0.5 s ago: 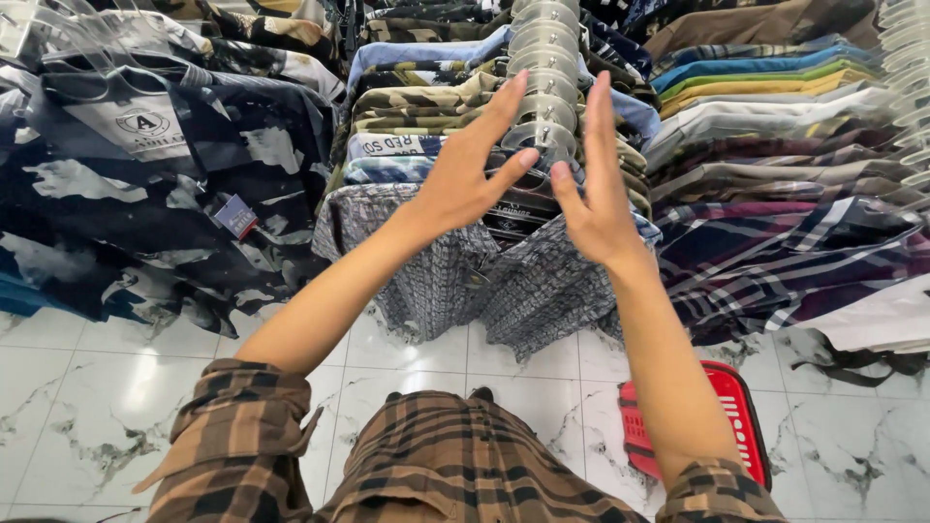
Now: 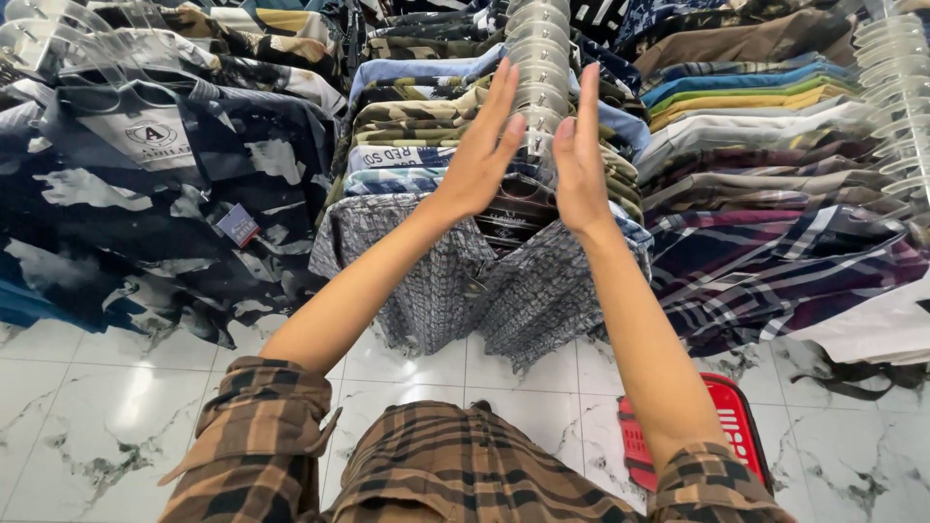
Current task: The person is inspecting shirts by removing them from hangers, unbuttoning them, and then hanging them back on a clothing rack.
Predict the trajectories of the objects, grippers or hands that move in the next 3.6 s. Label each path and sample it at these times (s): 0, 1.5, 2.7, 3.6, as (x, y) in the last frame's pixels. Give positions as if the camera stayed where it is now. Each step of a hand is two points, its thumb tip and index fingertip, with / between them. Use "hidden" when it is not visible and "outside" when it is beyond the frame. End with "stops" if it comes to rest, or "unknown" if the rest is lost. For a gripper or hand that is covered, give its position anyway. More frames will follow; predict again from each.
gray patterned short-sleeve shirt: (487, 288) (472, 289) (492, 283) (481, 264)
blue and white patterned shirt: (395, 182) (680, 279) (628, 208) (628, 208)
left hand: (522, 123)/(512, 61) (213, 274)/(230, 257) (374, 216)/(372, 204) (355, 496)/(351, 499)
right hand: (559, 125)/(586, 71) (743, 321)/(728, 312) (666, 306)/(659, 305) (598, 457)/(613, 449)

